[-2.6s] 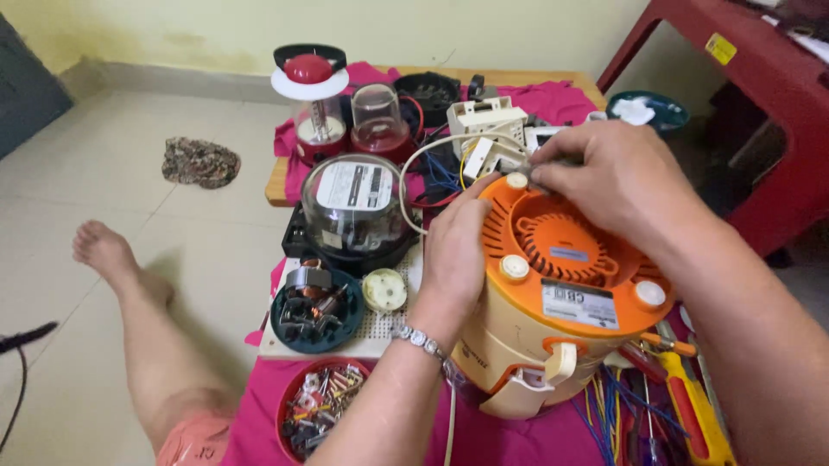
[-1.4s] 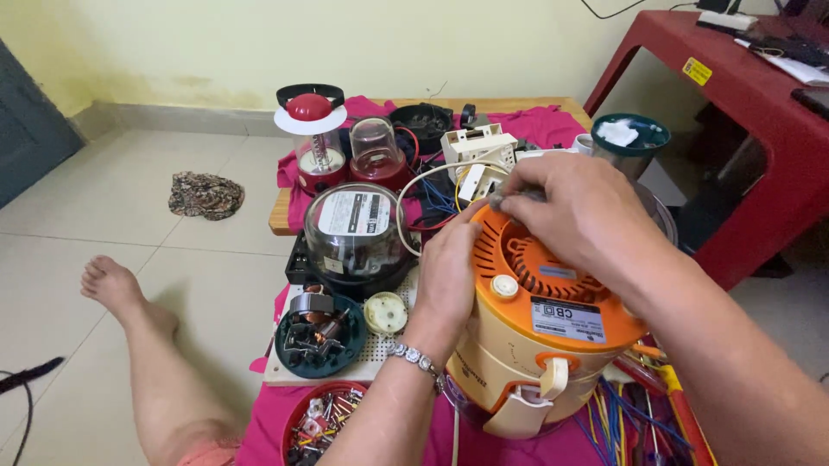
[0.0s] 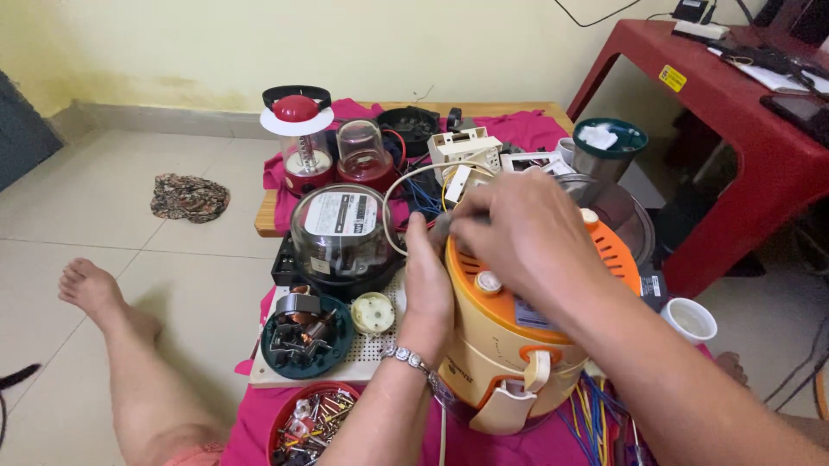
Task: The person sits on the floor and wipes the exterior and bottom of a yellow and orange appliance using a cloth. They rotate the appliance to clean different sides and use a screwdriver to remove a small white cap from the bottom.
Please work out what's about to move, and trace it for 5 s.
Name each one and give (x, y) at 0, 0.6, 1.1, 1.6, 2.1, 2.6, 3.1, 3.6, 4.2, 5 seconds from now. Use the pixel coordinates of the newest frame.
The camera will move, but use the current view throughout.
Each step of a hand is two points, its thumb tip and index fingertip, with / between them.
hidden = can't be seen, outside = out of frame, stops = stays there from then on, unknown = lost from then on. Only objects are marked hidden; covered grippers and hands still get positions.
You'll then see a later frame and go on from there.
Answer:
small gray cloth: (443, 228) (460, 254) (465, 210) (461, 234) (458, 260) (477, 225) (473, 225) (525, 198) (504, 266) (490, 256)
left hand: (427, 192)/(468, 204) (420, 213)/(477, 207) (457, 223)/(476, 211) (460, 219)/(483, 206) (464, 219)/(481, 205) (453, 223)/(479, 212) (456, 230)/(484, 218) (442, 236)/(464, 225) (454, 231)/(476, 209) (452, 230)/(474, 209)
right hand: (465, 224)/(460, 227) (473, 259)/(481, 259) (473, 218)/(482, 226) (472, 224)/(484, 228) (472, 262)/(477, 265) (477, 239)/(483, 225) (463, 231)/(480, 225) (542, 203)/(538, 182) (513, 269)/(500, 260) (497, 260)/(487, 251)

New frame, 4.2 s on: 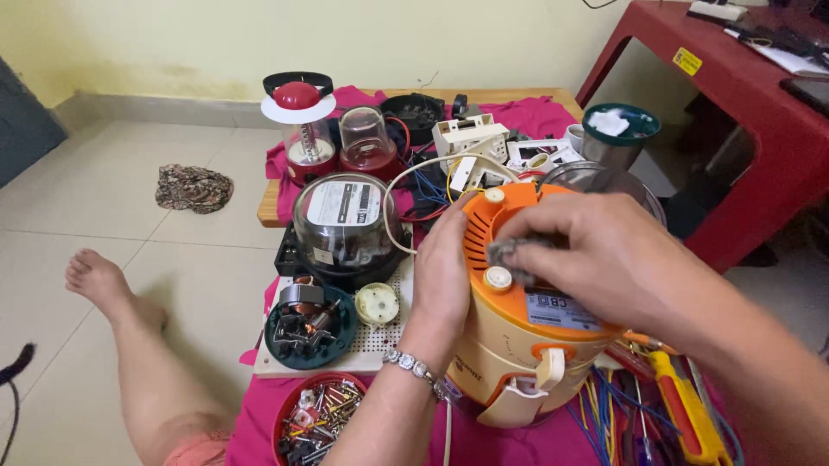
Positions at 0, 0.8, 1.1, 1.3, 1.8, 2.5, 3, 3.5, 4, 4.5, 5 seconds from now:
small gray cloth: (510, 255) (495, 244) (495, 224) (484, 259) (482, 245) (480, 227) (487, 258) (493, 217) (556, 271) (628, 318) (571, 316)
right hand: (520, 258)/(506, 249) (502, 249)/(492, 239) (499, 214)/(491, 209) (496, 255)/(498, 265) (481, 216)/(494, 218) (481, 211)/(493, 215) (493, 247)/(508, 260) (499, 213)/(500, 211) (559, 291)/(564, 281) (618, 333)/(624, 320) (556, 332)/(551, 304)

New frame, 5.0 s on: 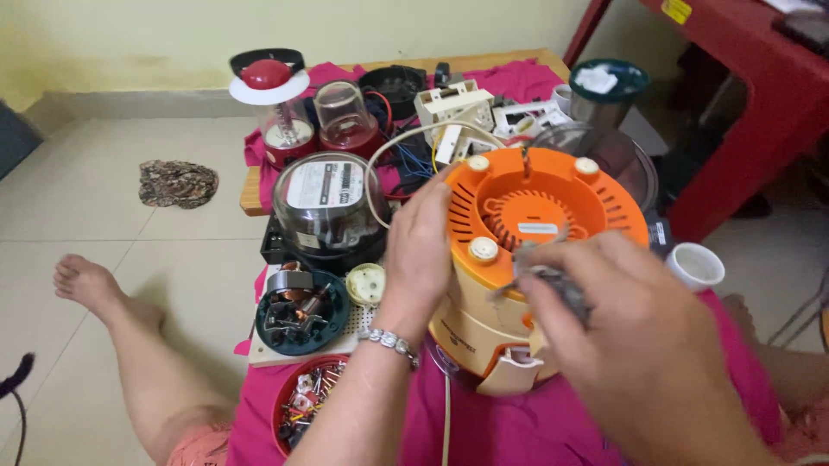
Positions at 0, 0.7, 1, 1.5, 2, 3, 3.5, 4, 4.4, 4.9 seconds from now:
small gray cloth: (551, 278) (642, 248) (623, 182) (627, 208) (631, 231) (557, 147) (531, 143) (514, 148) (495, 150) (475, 153)
left hand: (440, 192)/(464, 172) (453, 176)/(473, 171) (459, 178)/(468, 177) (452, 179)/(464, 175) (451, 175)/(463, 173) (454, 175)/(463, 176) (447, 176)/(461, 176) (448, 174)/(462, 171) (449, 180)/(463, 165) (448, 181)/(459, 173)
right hand: (537, 296)/(530, 268) (655, 257)/(654, 259) (623, 182)/(638, 178) (636, 213)/(639, 210) (639, 231)/(640, 231) (576, 148)/(559, 144) (532, 142)/(525, 146) (518, 138)/(509, 140) (487, 153)/(488, 147) (478, 153)/(473, 156)

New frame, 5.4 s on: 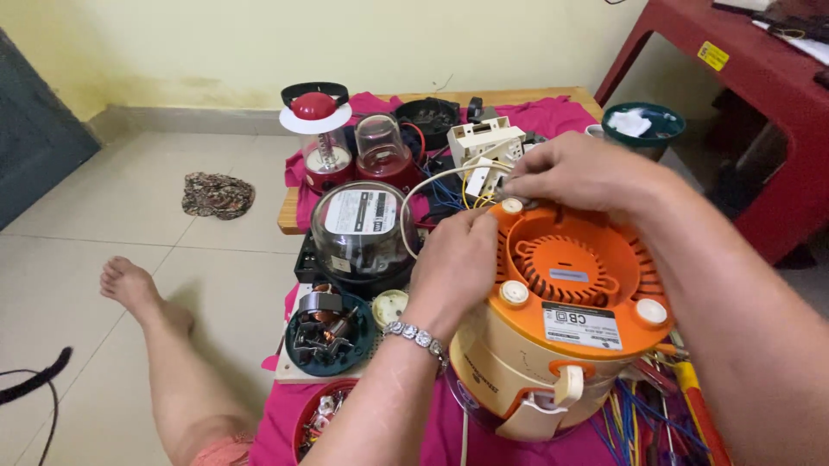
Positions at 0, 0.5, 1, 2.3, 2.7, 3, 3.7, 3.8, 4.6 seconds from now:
small gray cloth: (508, 189) (589, 190) (648, 243) (661, 309) (657, 305) (696, 302) (622, 330) (603, 333) (517, 322)
left hand: (485, 219)/(494, 227) (484, 216)/(492, 224) (494, 218)/(500, 230) (494, 218)/(496, 242) (494, 220)/(499, 242) (492, 220)/(497, 244) (483, 225)/(509, 198) (488, 229)/(516, 202) (474, 219)/(504, 201)
right hand: (512, 190)/(515, 201) (600, 196)/(594, 209) (650, 231)/(648, 248) (686, 319)/(672, 314) (648, 305)/(652, 306) (714, 297)/(712, 296) (639, 366)/(626, 325) (606, 367)/(594, 334) (536, 330)/(519, 312)

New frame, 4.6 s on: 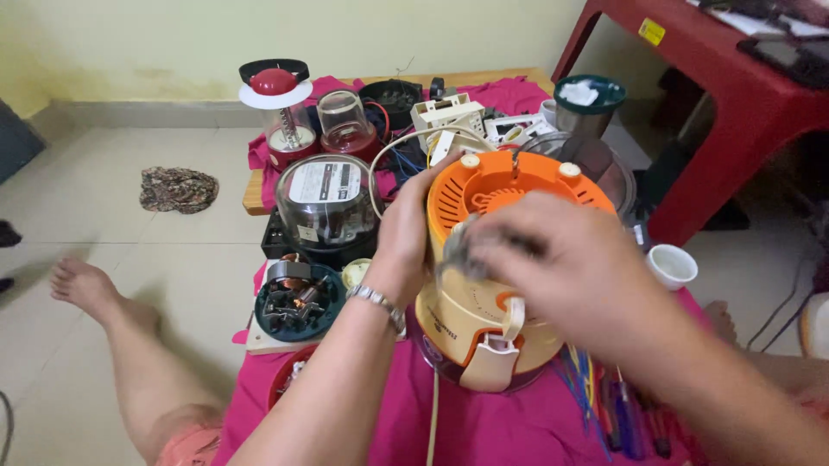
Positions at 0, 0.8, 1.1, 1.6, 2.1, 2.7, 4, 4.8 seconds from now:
yellow and orange appliance: (508, 265) (477, 262) (480, 264) (486, 269) (460, 277) (479, 260) (490, 247) (505, 238)
small gray cloth: (469, 251) (431, 220) (432, 184) (456, 184) (392, 244) (430, 234) (463, 150) (481, 137)
left hand: (430, 170)/(460, 156) (488, 252)/(410, 204) (492, 253)/(421, 198) (491, 269)/(393, 208) (388, 260)/(386, 236) (436, 243)/(429, 227) (459, 153)/(449, 152) (480, 147)/(476, 156)
right hand: (485, 255)/(471, 243) (432, 221)/(436, 216) (434, 184)/(434, 178) (467, 175)/(459, 170) (503, 175)/(505, 164) (496, 218)/(500, 199) stops

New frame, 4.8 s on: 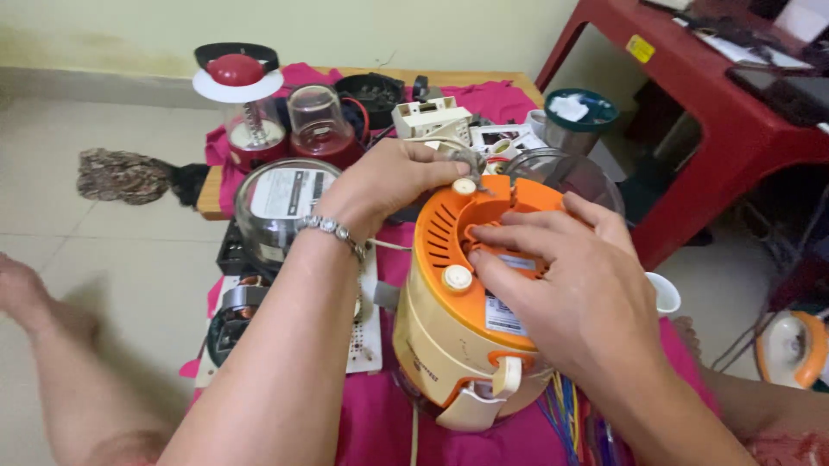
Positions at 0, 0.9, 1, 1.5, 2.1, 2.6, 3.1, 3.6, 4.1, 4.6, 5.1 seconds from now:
yellow and orange appliance: (492, 303) (514, 338) (520, 371) (520, 371) (547, 356) (532, 335) (531, 334) (531, 338) stops
small gray cloth: (464, 162) (437, 334) (473, 403) outside outside (725, 314) (656, 259) (611, 381) (588, 408) stops
orange tester screwdriver: hidden (709, 426) (709, 426) (709, 426) (709, 426) (709, 426) (709, 426) (709, 426) (764, 425) (826, 424) outside
left hand: (462, 174)/(457, 181) (427, 307)/(419, 298) (450, 338)/(444, 328) (490, 445)/(507, 432) (502, 325)/(525, 310) (508, 325)/(510, 315) (501, 325)/(508, 315) (502, 325)/(508, 312) (509, 330)/(512, 313) (619, 354)/(608, 300) (620, 344)/(608, 310)
right hand: (481, 265)/(483, 245) (487, 269)/(494, 254) (521, 254)/(520, 237) outside/(506, 394) (554, 392)/(571, 362) (639, 272)/(639, 256) (607, 228)/(577, 221) (610, 354)/(614, 356) (590, 341)/(601, 321) (708, 322)/(650, 295) (743, 269)/(703, 267)

